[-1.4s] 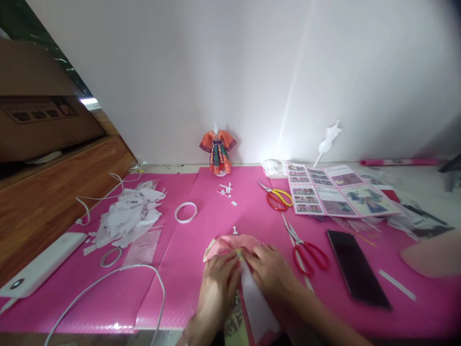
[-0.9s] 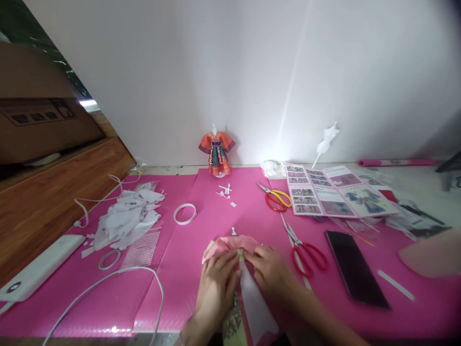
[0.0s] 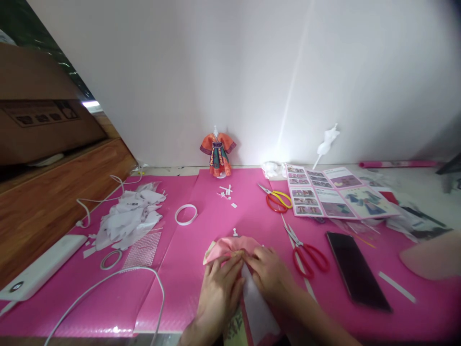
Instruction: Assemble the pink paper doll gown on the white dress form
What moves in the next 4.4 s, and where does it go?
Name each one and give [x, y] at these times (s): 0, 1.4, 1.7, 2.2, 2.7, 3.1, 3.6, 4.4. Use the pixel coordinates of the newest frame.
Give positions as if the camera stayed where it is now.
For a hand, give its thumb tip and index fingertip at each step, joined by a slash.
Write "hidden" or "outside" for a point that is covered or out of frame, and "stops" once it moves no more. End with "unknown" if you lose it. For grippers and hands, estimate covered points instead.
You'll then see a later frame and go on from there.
pink paper gown on white dress form: [243, 276] [244, 285] [243, 284] [241, 280] stops
left hand: [239, 277]/[245, 260] [236, 256]/[234, 261] [232, 279]/[231, 285] [242, 330]/[240, 327] [239, 263]/[243, 266] [237, 258]/[240, 265] [236, 259]/[238, 267] [238, 261]/[242, 267]
right hand: [253, 269]/[238, 256] [266, 322]/[261, 311] [269, 314]/[265, 322] [257, 325]/[255, 330] [255, 309]/[255, 315] [248, 279]/[247, 283] [257, 273]/[256, 281] [252, 264]/[251, 269]

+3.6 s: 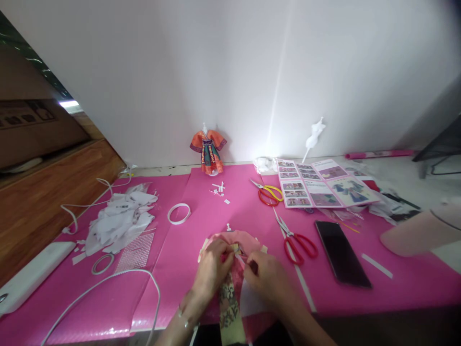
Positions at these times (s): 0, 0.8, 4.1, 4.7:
right hand: [250, 265]/[249, 272] [245, 257]/[244, 262] [279, 281]/[271, 277] [275, 294]/[261, 286]

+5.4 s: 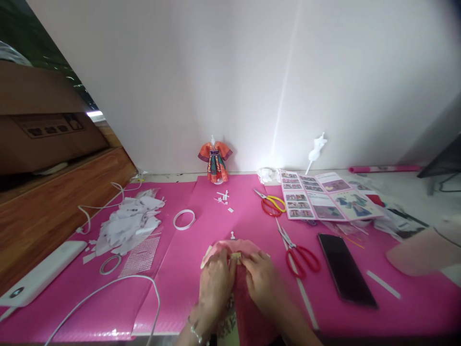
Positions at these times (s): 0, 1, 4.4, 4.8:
pink paper gown on white dress form: [238, 277] [235, 271] [238, 242] [240, 247]
left hand: [230, 255]/[230, 259] [232, 262]/[226, 267] [238, 243]/[236, 234] [241, 245]/[237, 232]
right hand: [250, 271]/[237, 259] [252, 286]/[243, 275] [243, 270]/[238, 248] [253, 251]/[251, 235]

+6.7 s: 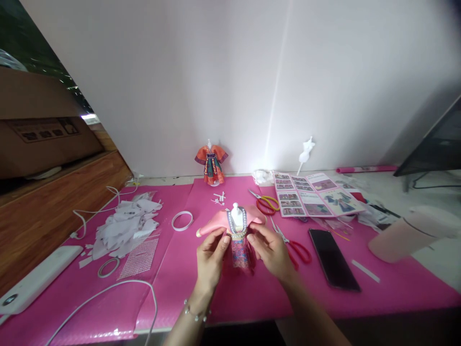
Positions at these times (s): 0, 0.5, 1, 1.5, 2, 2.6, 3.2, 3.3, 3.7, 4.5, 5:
left hand: [228, 236]/[226, 229] [233, 233]/[229, 229] [237, 236]/[230, 228] [205, 240]/[203, 241] [237, 230]/[232, 210] [235, 227]/[232, 210] [238, 234]/[231, 206] [238, 234]/[232, 207] [237, 234]/[232, 207] [197, 234]/[206, 241] [201, 235]/[207, 236]
right hand: [248, 235]/[244, 228] [243, 235]/[243, 238] [240, 236]/[242, 238] [271, 223]/[268, 216] [242, 226]/[240, 211] [244, 227]/[243, 208] [239, 234]/[239, 205] [238, 236]/[237, 209] [243, 233]/[241, 207] [271, 235]/[270, 239] [268, 238]/[270, 239]

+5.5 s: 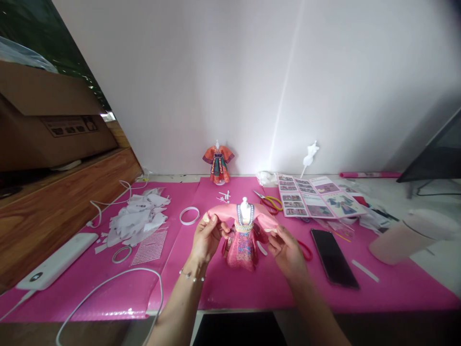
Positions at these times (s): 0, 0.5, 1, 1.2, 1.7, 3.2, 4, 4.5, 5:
left hand: [219, 216]/[222, 219] [220, 219]/[219, 224] [217, 228]/[214, 229] [209, 239]/[209, 242] [230, 245]/[224, 238] [234, 235]/[228, 232] [233, 244]/[236, 241] [230, 249]/[233, 252] [238, 265]/[238, 271]
right hand: [276, 227]/[277, 230] [275, 230]/[276, 234] [274, 237]/[275, 242] [269, 247]/[268, 251] [256, 254]/[255, 252] [258, 229]/[259, 237] [259, 239]/[253, 237] [264, 237]/[263, 239] [259, 253]/[254, 243]

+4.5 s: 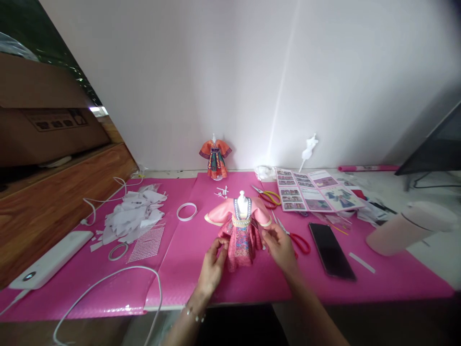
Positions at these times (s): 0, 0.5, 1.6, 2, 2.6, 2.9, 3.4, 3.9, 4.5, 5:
left hand: [228, 244]/[230, 248] [235, 260]/[235, 266] [232, 251]/[226, 247] [231, 251]/[233, 257] [226, 250]/[228, 245] [221, 262]/[215, 247] [230, 247]/[230, 249] [233, 248]/[229, 252] [233, 247]/[231, 249] [234, 247]/[233, 248]
right hand: [262, 232]/[261, 234] [257, 248]/[252, 238] [262, 246]/[264, 251] [264, 249]/[263, 253] [259, 252]/[258, 254] [261, 259]/[264, 247] [252, 259]/[252, 267] [244, 251]/[240, 254] [242, 253]/[241, 255] [239, 255]/[239, 260]

